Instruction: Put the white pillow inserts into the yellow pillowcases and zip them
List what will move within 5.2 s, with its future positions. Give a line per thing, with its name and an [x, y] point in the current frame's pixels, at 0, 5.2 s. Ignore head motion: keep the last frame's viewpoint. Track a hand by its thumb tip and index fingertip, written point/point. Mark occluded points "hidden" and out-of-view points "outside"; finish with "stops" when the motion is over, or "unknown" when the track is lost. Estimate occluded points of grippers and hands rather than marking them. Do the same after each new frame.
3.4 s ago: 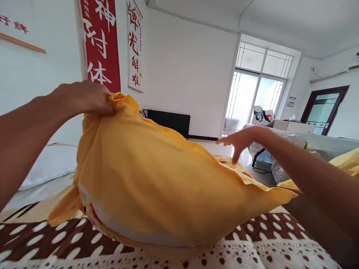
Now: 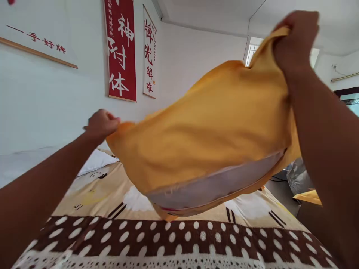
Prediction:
yellow pillowcase: [208, 138] [178, 212]
white pillow insert: [210, 187] [188, 172]
left hand: [140, 115]/[131, 116] [142, 159]/[143, 160]
right hand: [265, 43]/[257, 46] [244, 169]/[243, 170]

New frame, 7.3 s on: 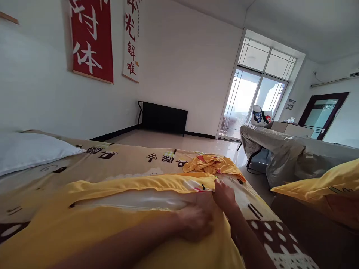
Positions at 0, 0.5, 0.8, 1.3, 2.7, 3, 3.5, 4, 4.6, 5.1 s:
yellow pillowcase: [135, 220] [152, 212] [155, 206] [159, 207] [154, 203] [154, 203] [155, 203] [153, 205] stops
white pillow insert: [135, 200] [151, 195] [145, 207] hidden [136, 211] [136, 210] [137, 210] [133, 212] stops
left hand: [214, 227]/[206, 230] [214, 215]/[219, 204] [217, 203]/[216, 206] unknown
right hand: [218, 191]/[215, 186] [221, 187]/[217, 180] [219, 184]/[217, 180] [225, 187]/[219, 181] [220, 185]/[214, 180] [218, 185]/[213, 179] [216, 184]/[212, 178] [215, 184]/[213, 178] [217, 184]/[213, 180] [212, 184]/[211, 188]

